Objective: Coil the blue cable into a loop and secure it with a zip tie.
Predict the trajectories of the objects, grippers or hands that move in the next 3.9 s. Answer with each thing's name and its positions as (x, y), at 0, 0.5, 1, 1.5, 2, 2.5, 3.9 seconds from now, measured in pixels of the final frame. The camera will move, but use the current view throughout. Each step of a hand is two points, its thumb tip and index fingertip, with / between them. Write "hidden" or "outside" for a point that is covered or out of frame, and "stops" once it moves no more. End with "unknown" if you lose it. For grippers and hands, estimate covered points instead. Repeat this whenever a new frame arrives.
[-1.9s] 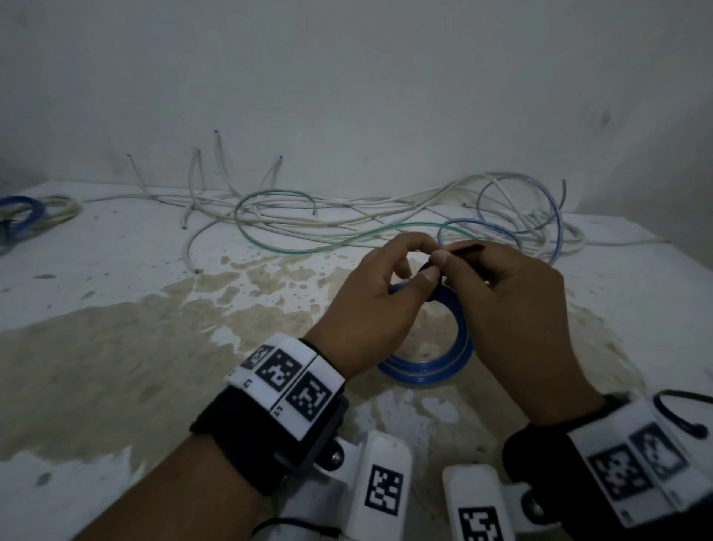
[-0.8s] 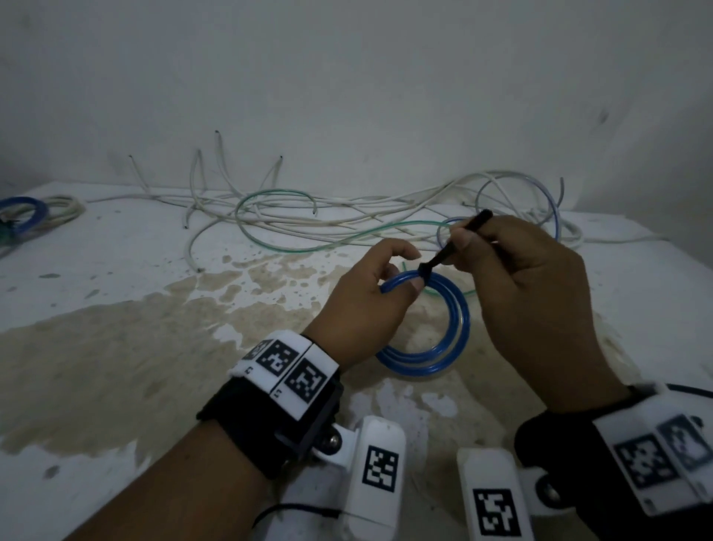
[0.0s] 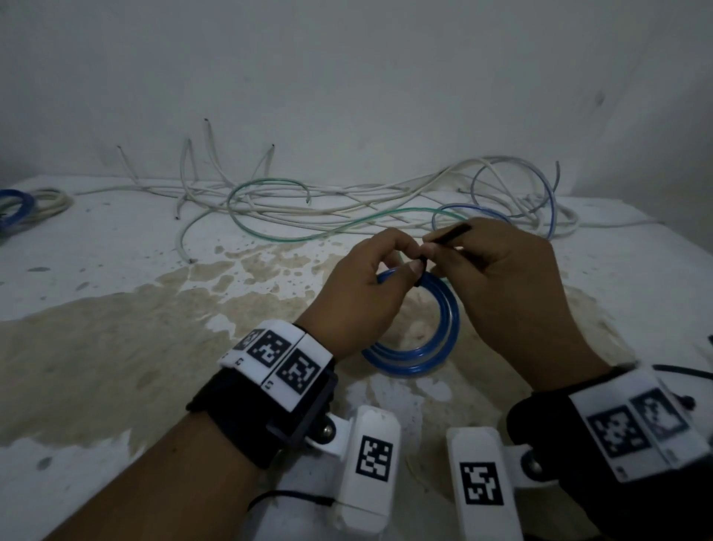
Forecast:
blue cable coil: (411, 323) (420, 329) (416, 329) (410, 282) (228, 269) outside outside
black zip tie: (437, 242) (443, 236) (433, 235) (371, 208) (128, 233) outside outside
left hand: (422, 256)/(425, 257) (408, 274)/(420, 267) (421, 267)/(434, 263) (365, 249)/(376, 248) (172, 254)/(191, 247) outside outside
right hand: (433, 237)/(422, 248) (433, 236)/(427, 242) (426, 252)/(418, 255) (432, 241)/(416, 264) (214, 195)/(214, 226) (141, 230)/(134, 248) (160, 237)/(143, 256)

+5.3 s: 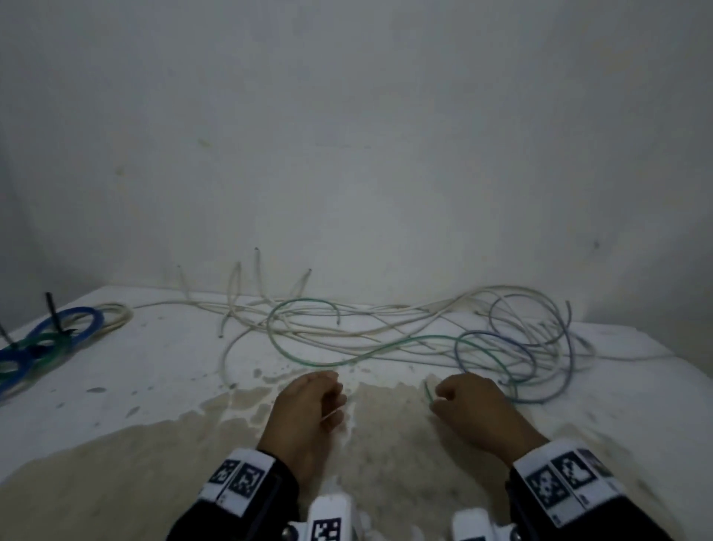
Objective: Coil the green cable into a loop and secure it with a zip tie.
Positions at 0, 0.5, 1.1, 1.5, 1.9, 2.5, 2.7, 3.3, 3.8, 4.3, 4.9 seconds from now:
green cable: (362, 356) (352, 361) (409, 370) (400, 313) (361, 271) (365, 286) (366, 289) (397, 333) (401, 343) (403, 343) (407, 333)
left hand: (334, 380)/(337, 381) (349, 394)/(357, 397) (450, 432)/(467, 437) (405, 363)/(429, 365) (364, 308)/(388, 311) (369, 318)/(392, 324) (367, 324)/(386, 332) (414, 370)/(433, 374) (441, 399)/(449, 396) (431, 406)/(442, 409) (446, 424)/(432, 449)
right hand: (435, 397)/(455, 413) (426, 340)/(425, 348) (430, 292)/(407, 270) (528, 278)/(522, 273) (448, 376)/(426, 372) (461, 323)/(442, 319) (457, 336)/(440, 366) (431, 374)/(410, 365) (429, 361)/(420, 371) (427, 354)/(413, 351) (459, 329)/(435, 327)

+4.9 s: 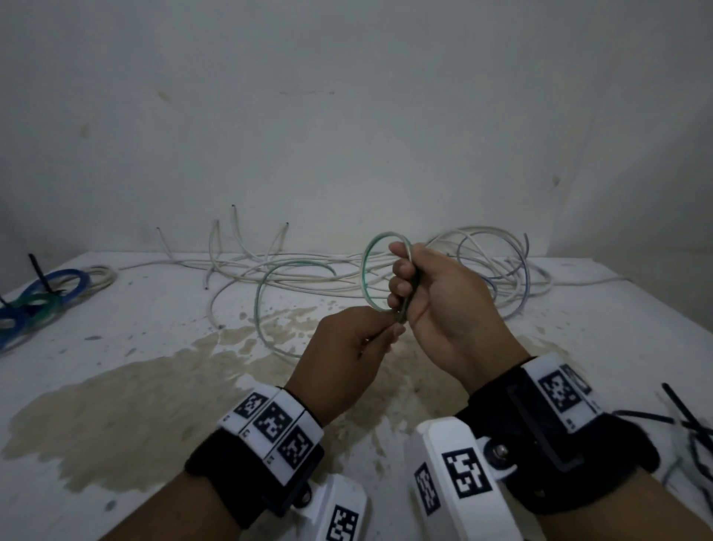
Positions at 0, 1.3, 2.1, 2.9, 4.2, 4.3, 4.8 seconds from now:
green cable: (385, 279) (388, 271) (368, 269) (378, 245) (380, 221) (376, 221) (361, 241)
left hand: (397, 322)/(389, 347) (382, 319)/(377, 339) (303, 258)/(306, 265) (323, 223)/(325, 236) (367, 228)/(377, 229) (364, 229)/(372, 229) (362, 220)/(367, 219)
right hand: (410, 247)/(389, 246) (420, 232)/(399, 230) (401, 237)/(381, 254) (385, 270)/(374, 275) (374, 221)/(348, 234) (379, 224)/(360, 245) (372, 239)/(343, 228)

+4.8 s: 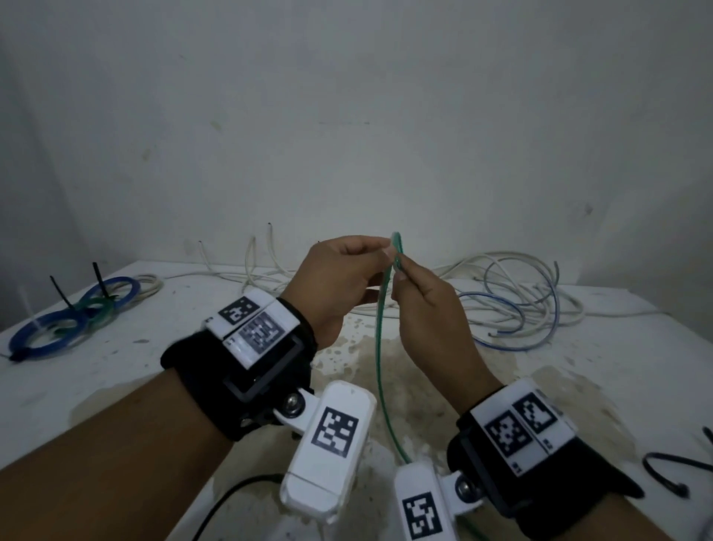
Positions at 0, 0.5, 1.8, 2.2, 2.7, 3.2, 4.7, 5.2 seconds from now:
green cable: (393, 268) (392, 275) (330, 298) (325, 306) (348, 336) (269, 240) (329, 314) (323, 314)
left hand: (395, 248)/(400, 247) (395, 255)/(402, 255) (311, 270)/(322, 274) (320, 260)/(327, 276) (338, 278)/(357, 311) (241, 203)/(235, 212) (315, 264)/(316, 277) (313, 263)/(312, 272)
right hand: (404, 266)/(377, 254) (402, 265)/(376, 253) (344, 257)/(322, 257) (351, 272)/(335, 269) (346, 282)/(333, 285) (381, 322)/(362, 322) (349, 300)/(351, 322) (336, 309)/(341, 330)

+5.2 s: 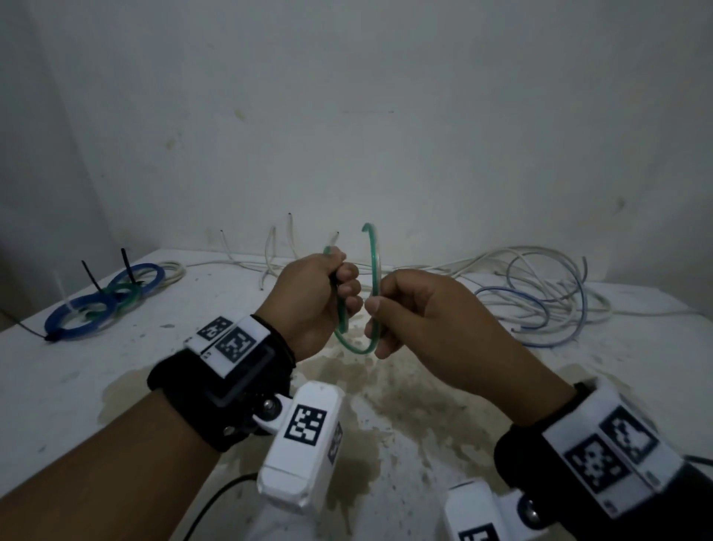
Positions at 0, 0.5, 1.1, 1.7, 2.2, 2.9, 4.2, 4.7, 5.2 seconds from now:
green cable: (352, 303) (362, 306) (372, 317) (398, 316) (399, 332) (476, 374) (506, 422) (500, 416) (485, 402)
black zip tie: hidden hidden hidden hidden hidden outside outside outside (675, 420)
left hand: (340, 252)/(340, 262) (363, 273)/(379, 282) (376, 290)/(382, 316) (390, 280)/(400, 316) (387, 289)/(384, 315) (460, 307)/(471, 332) (483, 368)/(500, 373) (475, 364)/(492, 366) (459, 359)/(474, 356)
right hand: (366, 298)/(371, 320) (372, 282)/(370, 297) (371, 273)/(375, 294) (406, 262)/(414, 289) (413, 280)/(393, 290) (477, 317)/(468, 313) outside outside outside

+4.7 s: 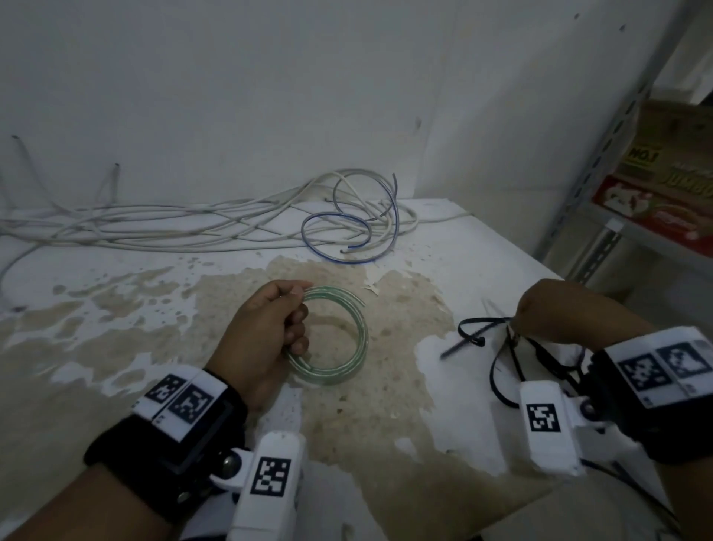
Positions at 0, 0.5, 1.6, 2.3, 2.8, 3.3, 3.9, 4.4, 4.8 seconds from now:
green cable: (326, 335) (312, 325) (248, 285) (240, 297) (245, 313) (248, 316) (260, 318) (263, 320) (266, 322)
white zip tie: (497, 313) (511, 272) (247, 264) (183, 251) (207, 254) (215, 257) (260, 260) (258, 255) (258, 263)
black zip tie: (479, 334) (456, 296) stops
left hand: (297, 291)/(313, 289) (281, 290)/(295, 283) (221, 250)/(222, 260) (218, 265)/(224, 273) (223, 264)/(220, 236) (224, 264)/(232, 243) (243, 267)/(264, 266) (249, 272)/(269, 273) (254, 271)/(266, 293)
right hand: (508, 320)/(523, 329) (530, 262)/(536, 277) (249, 266)/(237, 272) (224, 272)/(217, 288) (235, 263)/(226, 259) (248, 254)/(245, 233) (265, 238)/(259, 225) (265, 239)/(257, 227) (265, 251)/(256, 255)

